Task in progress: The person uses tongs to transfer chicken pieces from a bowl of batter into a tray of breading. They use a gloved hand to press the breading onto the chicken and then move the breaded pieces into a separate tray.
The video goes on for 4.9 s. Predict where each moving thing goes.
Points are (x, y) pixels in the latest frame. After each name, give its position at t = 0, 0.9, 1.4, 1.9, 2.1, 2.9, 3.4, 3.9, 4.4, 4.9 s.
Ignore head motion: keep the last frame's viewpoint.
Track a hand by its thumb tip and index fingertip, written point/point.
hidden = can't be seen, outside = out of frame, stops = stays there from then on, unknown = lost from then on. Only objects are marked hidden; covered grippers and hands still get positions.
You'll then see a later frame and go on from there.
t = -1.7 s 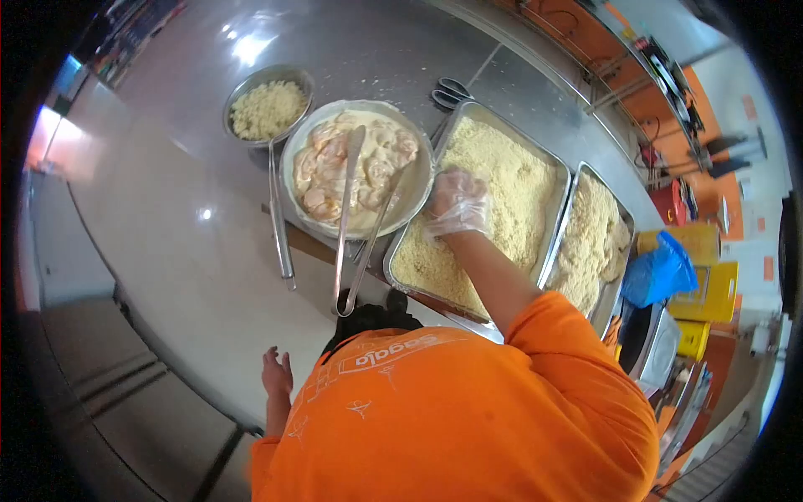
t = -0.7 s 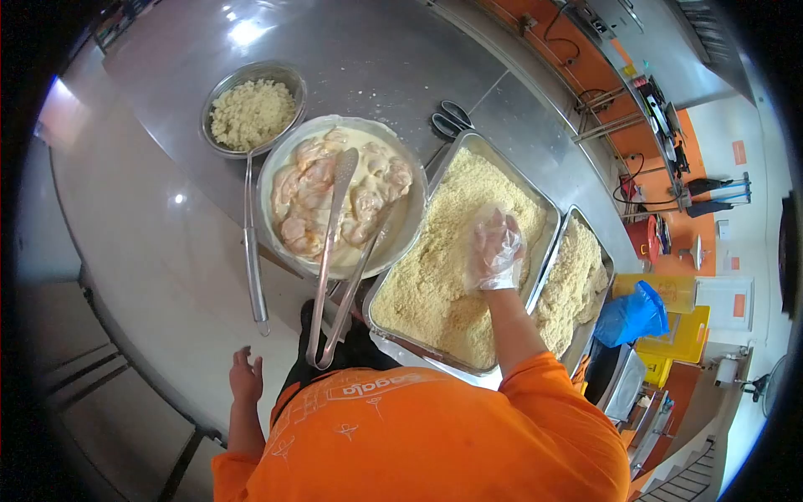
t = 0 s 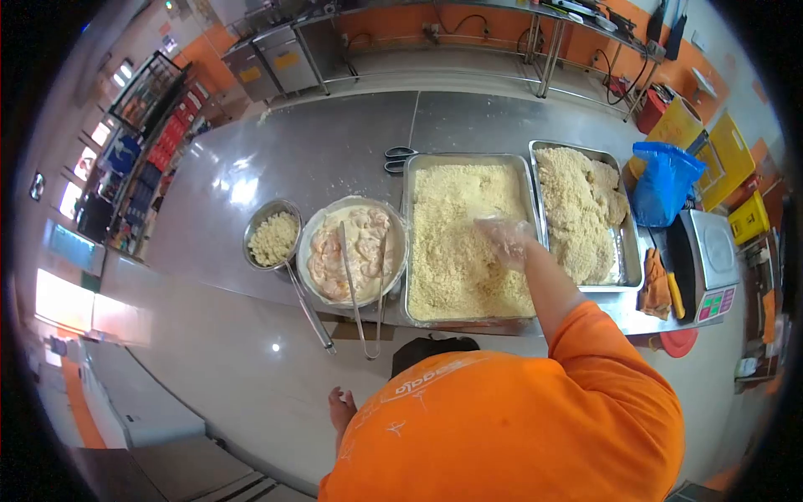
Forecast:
breaded chicken piece: (492, 246) (484, 230) (588, 195) (601, 224) (595, 224) (587, 215) hidden hidden hidden hidden
breaded chicken piece: hidden hidden hidden hidden hidden hidden hidden (475, 219) (440, 218) (441, 225)
left hand: (347, 392)/(337, 387) (353, 394)/(342, 388) (355, 393)/(344, 388) (356, 378)/(344, 373) (359, 371)/(346, 365) (360, 387)/(348, 382) (361, 417)/(348, 414) (356, 418)/(344, 415) (357, 410)/(346, 405) (354, 413)/(344, 408)
right hand: (477, 228)/(479, 227) (480, 212)/(489, 194) (609, 178)/(602, 167) (612, 221)/(612, 216) (602, 219)/(605, 218) (587, 205)/(597, 190) (452, 188)/(457, 176) (454, 194)/(458, 188) (469, 210)/(463, 194) (460, 292)/(461, 271)

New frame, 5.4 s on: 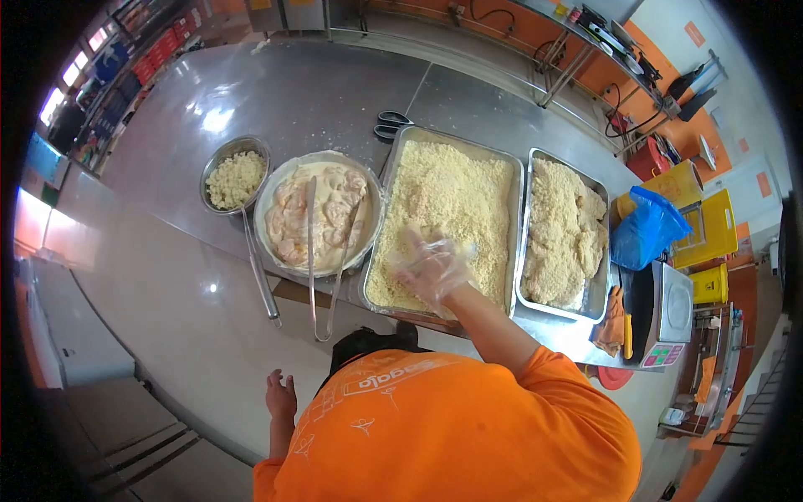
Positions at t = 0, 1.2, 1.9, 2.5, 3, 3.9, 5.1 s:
right hand: (397, 266)/(411, 236) (424, 219)/(406, 178) (405, 196)/(405, 181) (408, 276)/(399, 251) (446, 253)/(442, 216) (424, 185)/(429, 164) (415, 182)/(413, 163)

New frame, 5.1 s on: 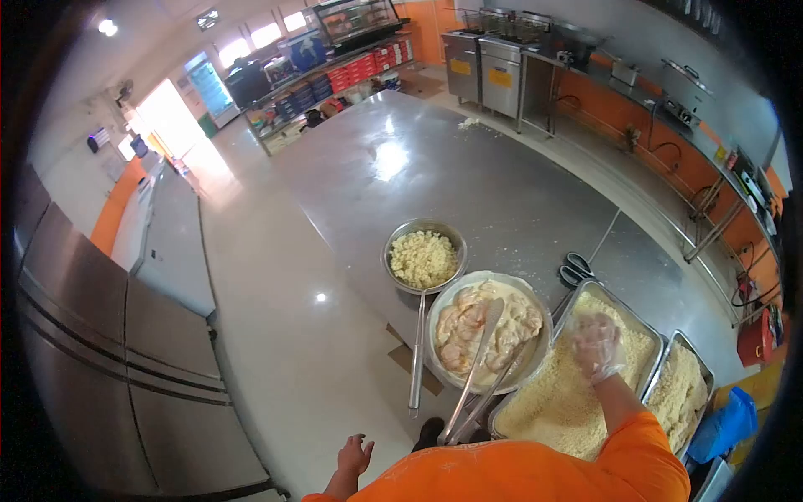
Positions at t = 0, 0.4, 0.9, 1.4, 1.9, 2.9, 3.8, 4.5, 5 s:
breaded chicken piece: hidden hidden hidden hidden hidden (587, 383) (685, 455) (650, 471) (650, 471)
left hand: (372, 443)/(362, 437) (373, 436)/(363, 430) (377, 438)/(366, 430) (384, 449)/(373, 443) (386, 456)/(374, 449) (364, 441)/(354, 432) (382, 418)/(374, 409) (411, 412)/(404, 400) (411, 415)/(405, 402)
right hand: (578, 337)/(583, 319) (587, 341)/(589, 319) (581, 351)/(588, 329) (594, 356)/(593, 335) (564, 375)/(573, 348) (592, 374)/(596, 363) (703, 441)/(704, 436) (667, 486)/(685, 468) (649, 459)/(666, 449)

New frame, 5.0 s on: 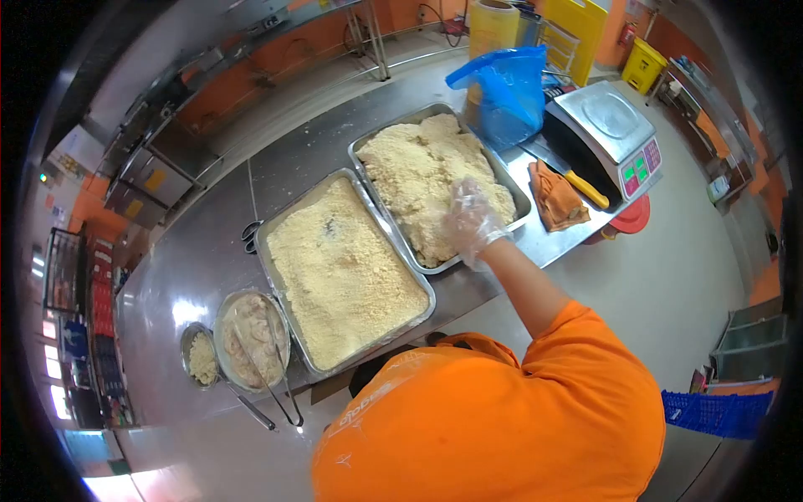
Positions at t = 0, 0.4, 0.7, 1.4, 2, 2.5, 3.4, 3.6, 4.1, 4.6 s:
left hand: (336, 416)/(325, 417) (343, 437)/(333, 438) (351, 442)/(344, 442) (358, 461)/(353, 463) (358, 459)/(352, 461) (357, 464)/(353, 466) (373, 461)/(370, 464) (383, 457)/(379, 460) (375, 449)/(374, 452) (355, 469)/(357, 472)
right hand: (448, 215)/(451, 190) (371, 243)/(380, 215) (331, 279)/(328, 253) (301, 295)/(297, 271) (302, 306)/(299, 298) (303, 220)/(294, 234) (315, 286)/(308, 283) (314, 230)/(309, 226) (314, 235)/(311, 234) (312, 211)/(311, 213)

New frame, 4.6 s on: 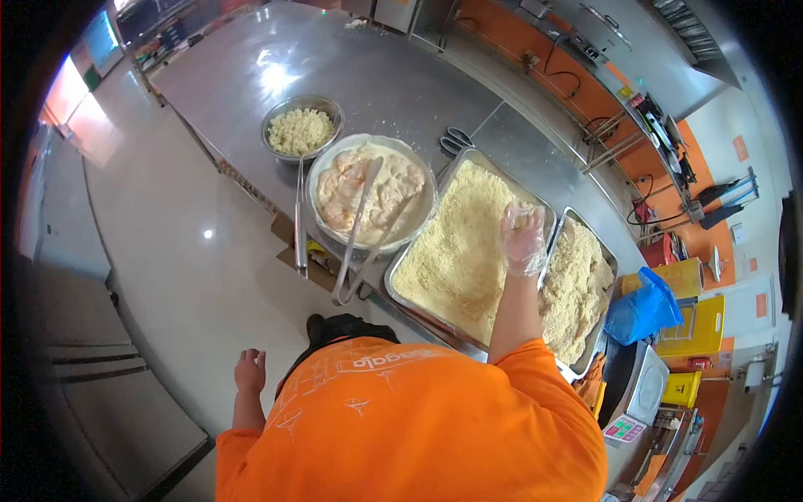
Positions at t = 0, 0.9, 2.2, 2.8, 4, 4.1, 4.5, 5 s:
metal tongs: (364, 238) (364, 238) (364, 238) (367, 216) (439, 250) (437, 251) (458, 230) (491, 211)
battered raw chicken piece: hidden hidden hidden hidden (364, 214) (364, 214) (361, 214) (359, 179)
left hand: (262, 353)/(257, 355) (206, 336)/(206, 341) (461, 351)/(456, 337) (327, 343)/(331, 343) (247, 327)/(244, 325) (238, 326)/(235, 326) (241, 324)/(238, 322) (239, 321)/(235, 317)
right hand: (535, 212)/(524, 207) (282, 110)/(294, 113) (502, 274)/(516, 260) (364, 269)/(386, 237) (440, 259)/(429, 224) (432, 257)/(422, 224) (444, 241)/(443, 228) (485, 237)/(488, 211)

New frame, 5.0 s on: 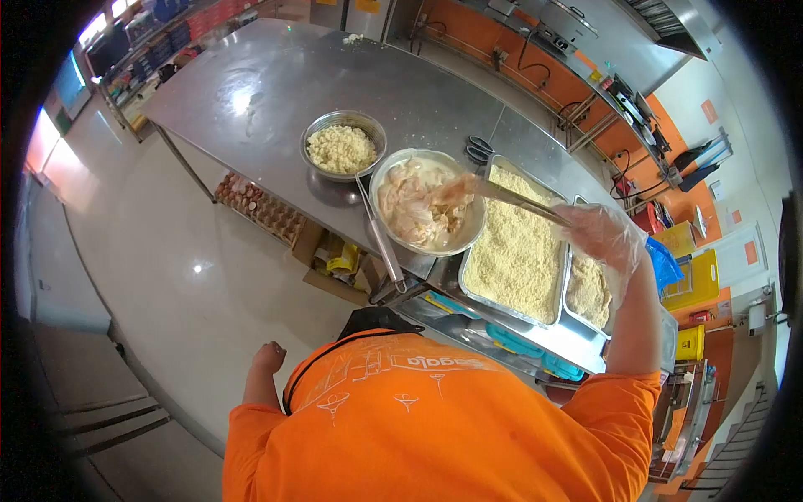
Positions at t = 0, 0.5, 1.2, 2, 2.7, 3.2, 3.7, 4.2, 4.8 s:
metal tongs: (537, 208) (520, 186) (499, 237) (500, 210) (459, 203) (516, 188) (475, 210) (531, 203) (552, 198)
battered raw chicken piece: (454, 192) (438, 158) (442, 213) (441, 180) (426, 188) (446, 166) (427, 192) (457, 177) (479, 161)
right hand: (564, 230)/(558, 210) (534, 206)/(530, 189) (522, 247)/(520, 225) (512, 227)/(518, 228) (470, 216)/(475, 210) (530, 209)/(534, 195) (498, 222)/(500, 214) (552, 228)/(551, 205) (568, 229)/(575, 209)

